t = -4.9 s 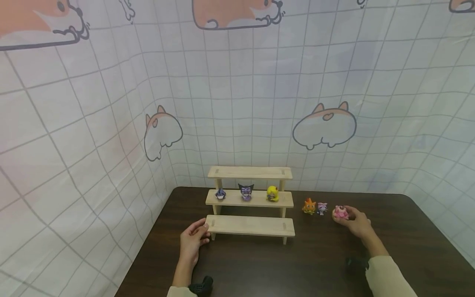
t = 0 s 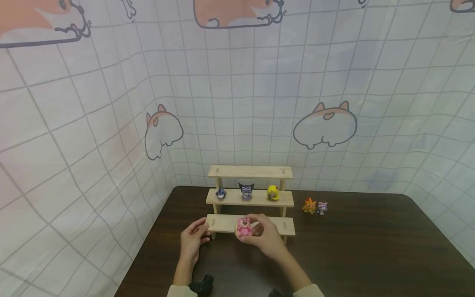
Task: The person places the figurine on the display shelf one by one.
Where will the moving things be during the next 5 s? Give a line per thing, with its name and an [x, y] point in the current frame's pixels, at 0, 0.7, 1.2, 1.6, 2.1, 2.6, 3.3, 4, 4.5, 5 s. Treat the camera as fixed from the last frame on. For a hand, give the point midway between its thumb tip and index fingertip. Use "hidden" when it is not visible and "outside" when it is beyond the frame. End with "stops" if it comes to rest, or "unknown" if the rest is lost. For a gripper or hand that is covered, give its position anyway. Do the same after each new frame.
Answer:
pink bear figurine: [244, 228] [233, 222] [229, 221] [224, 220] stops
right hand: [242, 224] [231, 219] [228, 218] [224, 217] [222, 216] [222, 216] [225, 216] [248, 227] [271, 226] [297, 217]

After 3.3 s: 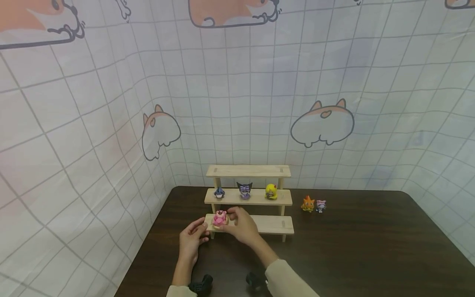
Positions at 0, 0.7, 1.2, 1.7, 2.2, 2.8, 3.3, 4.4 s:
right hand: [224, 216] [247, 226] [269, 226] [295, 216] [315, 212] [320, 205] stops

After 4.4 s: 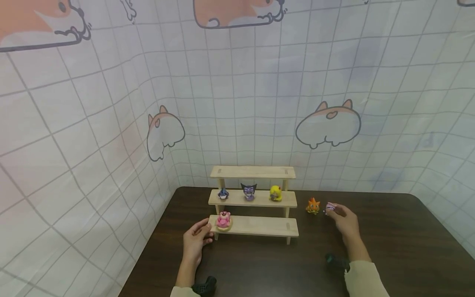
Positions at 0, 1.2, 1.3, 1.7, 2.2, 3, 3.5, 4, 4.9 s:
small pink and lilac figurine: [330, 208] [327, 210] [327, 208] [309, 202] [279, 208] [255, 221] [249, 221] stops
right hand: [325, 205] [322, 206] [321, 204] [304, 198] [275, 205] [252, 219] [247, 218] [246, 217] [252, 219]

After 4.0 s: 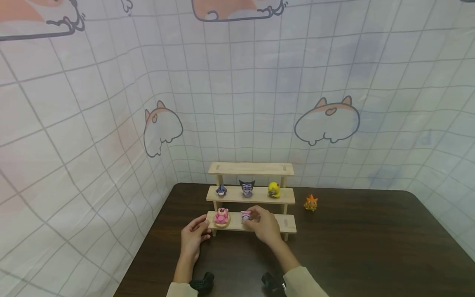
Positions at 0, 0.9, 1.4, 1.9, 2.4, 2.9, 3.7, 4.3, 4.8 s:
right hand: [244, 214] [250, 216] [271, 220] [308, 201] [309, 200] [305, 200] [308, 201] stops

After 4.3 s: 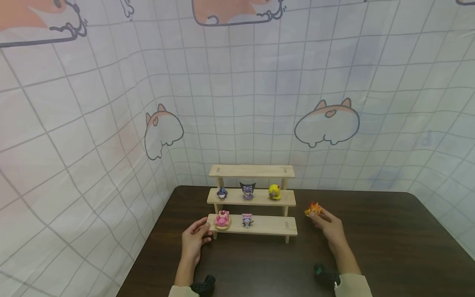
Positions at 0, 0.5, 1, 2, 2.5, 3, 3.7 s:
orange spiky figurine: [313, 210] [309, 209] [309, 201] [279, 216] [277, 218] [276, 219] hidden
right hand: [310, 206] [308, 205] [307, 199] [278, 213] [273, 215] [273, 216] unknown

